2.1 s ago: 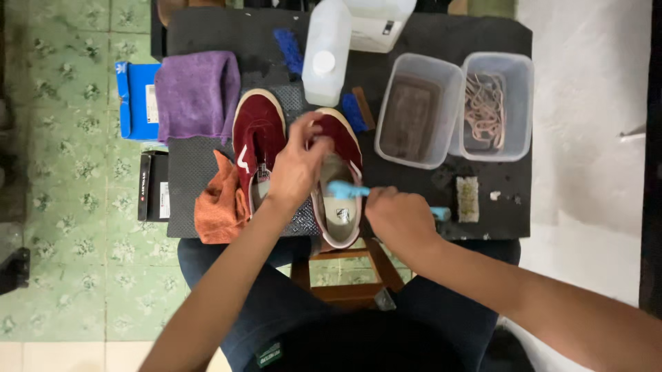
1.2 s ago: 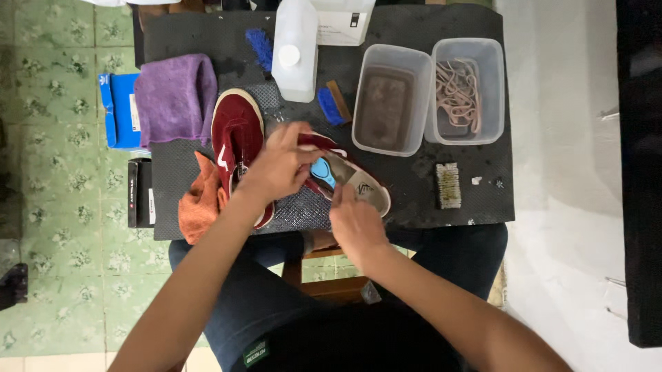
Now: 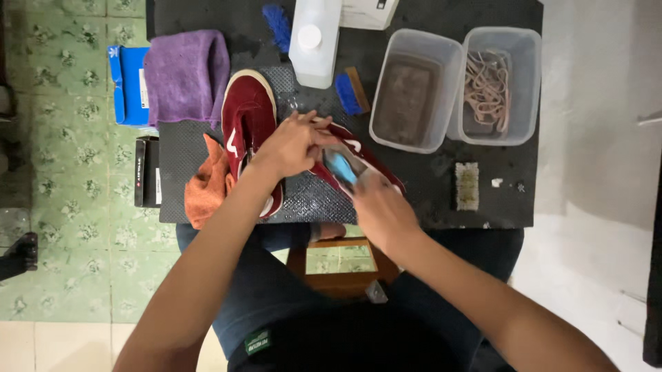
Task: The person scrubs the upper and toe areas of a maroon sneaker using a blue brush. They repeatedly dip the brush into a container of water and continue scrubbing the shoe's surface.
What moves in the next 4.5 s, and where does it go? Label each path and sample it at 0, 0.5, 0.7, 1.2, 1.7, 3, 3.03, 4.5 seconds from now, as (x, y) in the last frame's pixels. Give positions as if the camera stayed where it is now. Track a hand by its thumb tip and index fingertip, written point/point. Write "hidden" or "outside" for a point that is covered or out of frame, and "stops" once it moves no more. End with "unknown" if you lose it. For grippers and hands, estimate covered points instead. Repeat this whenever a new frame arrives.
light blue long-handled brush: (356, 182) (373, 194) (369, 160) (388, 184) (364, 171) (348, 171) (357, 174) (535, 141)
left hand: (317, 150)/(344, 142) (321, 148)/(345, 144) (319, 153)/(338, 151) (311, 160)/(346, 151) (314, 158)/(344, 148) (309, 164)/(338, 147) (309, 164)/(339, 147) (329, 164)/(338, 141)
right hand: (363, 196)/(363, 191) (376, 220)/(380, 225) (367, 174)/(372, 176) (396, 212)/(392, 188) (375, 191)/(366, 189) (360, 191)/(347, 177) (371, 197)/(359, 186) (570, 152)/(553, 144)

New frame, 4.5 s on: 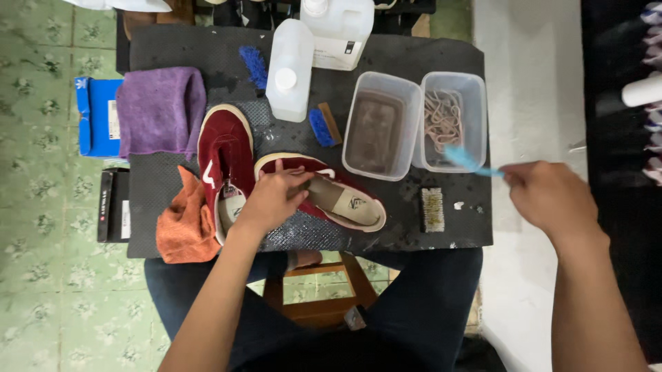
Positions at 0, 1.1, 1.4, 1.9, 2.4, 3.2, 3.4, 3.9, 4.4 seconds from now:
maroon sneaker: (322, 191) (312, 186) (317, 187) (321, 188) (321, 188) (316, 186) (317, 186) (309, 187) (317, 187)
light blue long-handled brush: (486, 170) (328, 192) (326, 196) (320, 199) (325, 203) (354, 195) (334, 190) (311, 193) (313, 198)
left hand: (305, 194)/(313, 172) (290, 192)/(324, 167) (298, 181)/(289, 156) (302, 171)/(301, 158) (297, 169)/(303, 162) (297, 165)/(302, 165) (300, 165)/(301, 156) (301, 168)/(302, 161) (300, 168)/(302, 165)
right hand: (514, 180)/(500, 173) (329, 209)/(315, 186) (346, 224)/(328, 201) (326, 215)/(311, 200) (346, 232)/(327, 212) (363, 218)/(350, 204) (348, 218)/(333, 196) (319, 201)/(300, 195) (322, 214)/(313, 211)

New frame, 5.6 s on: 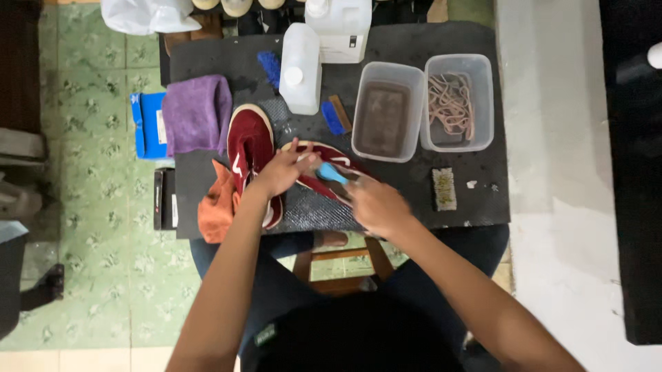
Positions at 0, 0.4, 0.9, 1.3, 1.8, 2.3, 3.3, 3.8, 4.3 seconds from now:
maroon sneaker: (331, 180) (329, 177) (331, 177) (320, 174) (331, 179) (327, 161) (336, 178) (347, 191) (328, 175)
light blue long-handled brush: (345, 183) (343, 189) (339, 183) (334, 184) (343, 184) (341, 169) (348, 179) (350, 194) (353, 185)
left hand: (318, 155)/(319, 153) (317, 157)/(321, 157) (327, 164)/(326, 158) (322, 157)/(327, 154) (314, 179)/(327, 166) (306, 156)/(321, 153) (333, 180)/(334, 168) (332, 191)/(344, 183) (323, 185)/(325, 160)
right hand: (357, 201)/(347, 188) (365, 206)/(346, 197) (334, 195)/(325, 185) (350, 204)/(335, 188) (350, 199)/(338, 181) (353, 193)/(339, 170) (353, 198)/(339, 175) (357, 208)/(342, 190) (374, 206)/(361, 191)

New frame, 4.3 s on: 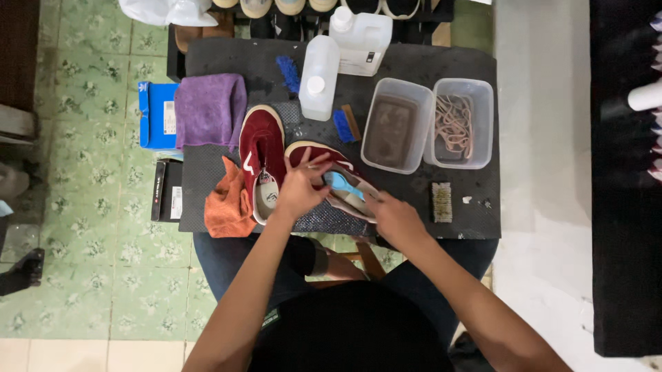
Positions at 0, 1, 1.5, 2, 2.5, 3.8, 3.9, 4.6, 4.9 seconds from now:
light blue long-handled brush: (358, 193) (343, 185) (341, 186) (356, 213) (358, 223) (346, 192) (361, 198) (376, 197) (374, 206)
left hand: (329, 191)/(333, 168) (322, 186)/(337, 172) (319, 189)/(335, 168) (313, 176)/(328, 171) (327, 189)/(333, 169) (327, 182)/(342, 178) (327, 176)/(345, 174) (334, 190)/(348, 170) (334, 197)/(347, 172)
right hand: (376, 215)/(365, 199) (340, 201)/(336, 193) (347, 202)/(339, 182) (368, 239)/(363, 225) (369, 245)/(361, 229) (349, 214)/(353, 218) (367, 221)/(369, 228) (384, 220)/(385, 217) (390, 226)/(387, 226)

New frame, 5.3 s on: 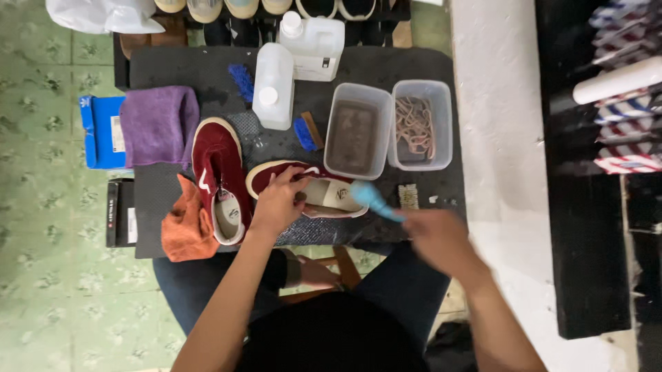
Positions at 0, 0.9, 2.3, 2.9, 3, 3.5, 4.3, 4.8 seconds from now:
light blue long-handled brush: (389, 212) (442, 168) (360, 211) (353, 198) (359, 212) (328, 199) (318, 195) (321, 203)
left hand: (302, 204)/(311, 179) (303, 203)/(311, 183) (312, 209)/(314, 177) (312, 213)/(313, 178) (311, 213)/(313, 177) (311, 213)/(314, 177) (306, 210)/(310, 178) (304, 203)/(311, 178)
right hand: (408, 222)/(399, 218) (461, 163)/(453, 165) (385, 222)/(372, 219) (363, 219)/(363, 224) (375, 228)/(377, 232) (338, 211)/(341, 212) (318, 212)/(321, 213) (330, 214)/(317, 205)

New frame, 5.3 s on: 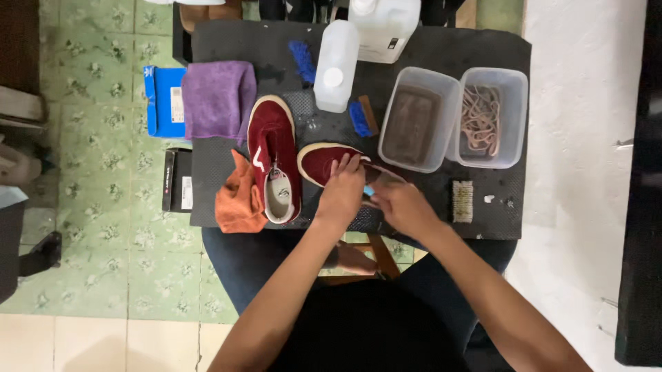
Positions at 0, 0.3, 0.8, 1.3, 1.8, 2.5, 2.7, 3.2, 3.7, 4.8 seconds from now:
maroon sneaker: (357, 177) (366, 185) (368, 185) (370, 184) (369, 184) (368, 187) (367, 184) (366, 184) (365, 187) (370, 188)
light blue long-handled brush: (376, 195) (389, 196) (380, 196) (384, 201) (382, 201) (415, 201) (403, 195) (416, 199) (392, 196) (413, 211)
left hand: (354, 186)/(361, 167) (364, 186)/(369, 174) (330, 213)/(358, 161) (330, 204)/(357, 157) stops
right hand: (373, 198)/(367, 195) (391, 198)/(385, 192) (387, 207)/(366, 192) (408, 222)/(381, 201) (408, 223)/(383, 207) (423, 223)/(409, 206) (406, 213)/(396, 199) (425, 222)/(409, 199) (407, 217)/(395, 211) (441, 231)/(438, 232)

